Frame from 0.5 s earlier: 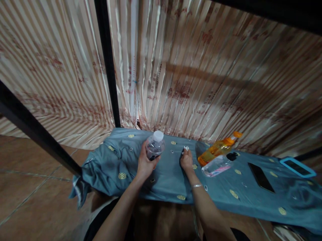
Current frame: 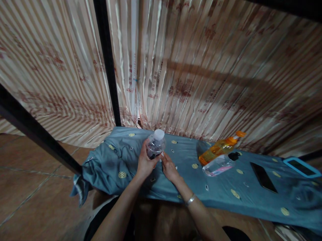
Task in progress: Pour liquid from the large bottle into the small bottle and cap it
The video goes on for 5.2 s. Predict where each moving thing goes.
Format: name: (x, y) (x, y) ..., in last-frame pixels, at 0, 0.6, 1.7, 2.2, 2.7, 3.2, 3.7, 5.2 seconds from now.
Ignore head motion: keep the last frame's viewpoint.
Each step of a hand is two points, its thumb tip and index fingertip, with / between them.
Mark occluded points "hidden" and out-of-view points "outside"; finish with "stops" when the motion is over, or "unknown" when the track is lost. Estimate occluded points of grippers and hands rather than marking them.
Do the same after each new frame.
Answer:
clear plastic bottle with white cap: (154, 147) (154, 147) (155, 147) (155, 147) (156, 154) (161, 149) (153, 145) (151, 144)
crumpled white tissue: (163, 155) (191, 155) (178, 162) (167, 137) (161, 135) (155, 137) (160, 156) (176, 166)
left hand: (161, 155)/(149, 139) (159, 155)/(149, 139) (160, 155)/(151, 140) (160, 155)/(150, 140) (163, 157)/(157, 144) (163, 159)/(154, 141) (159, 153)/(148, 138) (157, 151)/(146, 136)
right hand: (158, 164)/(158, 155) (186, 159)/(189, 154) (178, 169)/(178, 161) (161, 150)/(167, 136) (147, 146)/(148, 142) (154, 130)/(154, 133) (157, 142)/(154, 144) (175, 173)/(182, 160)

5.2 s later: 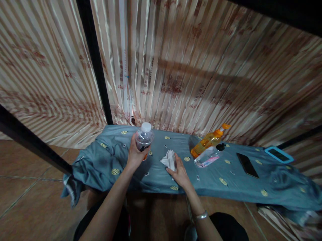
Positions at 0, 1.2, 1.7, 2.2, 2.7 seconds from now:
crumpled white tissue: (169, 160) (176, 159) (167, 141) (151, 147) (165, 158)
right hand: (168, 167)/(174, 154) (175, 167)/(176, 160) (164, 145)/(165, 141) (149, 149)/(149, 142) (166, 165)/(173, 154)

